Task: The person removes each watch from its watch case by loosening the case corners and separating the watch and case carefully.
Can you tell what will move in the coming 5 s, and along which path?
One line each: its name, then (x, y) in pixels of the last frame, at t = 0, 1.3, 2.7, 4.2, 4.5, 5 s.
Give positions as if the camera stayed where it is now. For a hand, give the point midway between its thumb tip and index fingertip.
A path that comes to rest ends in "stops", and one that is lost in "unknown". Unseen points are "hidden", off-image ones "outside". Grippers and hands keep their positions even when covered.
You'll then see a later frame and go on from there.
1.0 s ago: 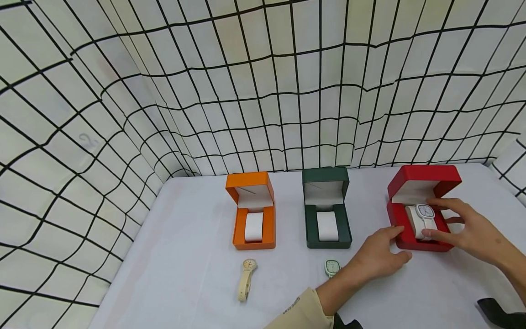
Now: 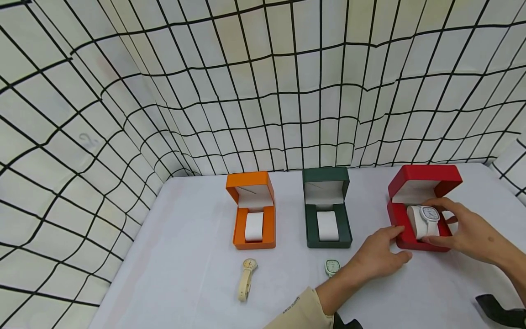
white square-faced watch: (431, 218) (436, 219) (445, 214) (436, 216) (432, 217) (426, 219)
white watch cushion: (422, 223) (425, 222) (432, 217) (424, 221) (420, 222) (417, 224)
left hand: (396, 239) (397, 239) (397, 238) (395, 216) (397, 214) (400, 214)

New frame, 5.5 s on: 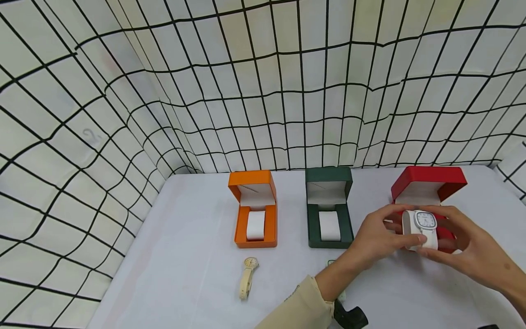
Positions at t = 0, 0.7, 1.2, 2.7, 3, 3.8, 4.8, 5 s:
white square-faced watch: (427, 225) (432, 227) (431, 226) (436, 229) (437, 230) (449, 241) (448, 263) (446, 271)
left hand: (407, 223) (406, 223) (406, 224) (400, 225) (401, 224) (396, 223) stops
right hand: (409, 229) (413, 229) (413, 230) (416, 232) (420, 225) (431, 225) (432, 244) (430, 253)

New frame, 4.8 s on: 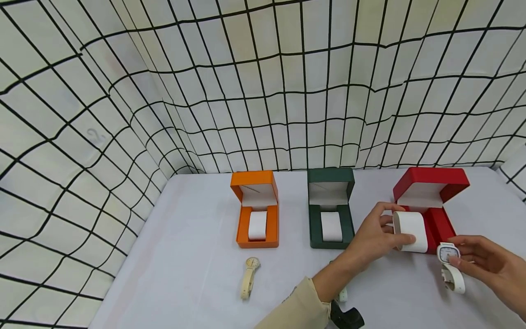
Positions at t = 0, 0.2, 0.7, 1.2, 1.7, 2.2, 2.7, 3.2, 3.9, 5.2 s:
white square-faced watch: (450, 264) (448, 273) (445, 282) (445, 288) stops
white watch cushion: (411, 231) (410, 230) (409, 231) (410, 231) (410, 232) (413, 232) (426, 237) (433, 237) (435, 231) (431, 227)
left hand: (396, 222) (395, 221) (394, 221) (394, 223) (394, 223) (397, 223) (410, 228) (415, 229) (416, 229) (411, 227)
right hand: (434, 245) (432, 254) (430, 269) (427, 274) (429, 275) (440, 250) (431, 237) (431, 236) (433, 231) (426, 225)

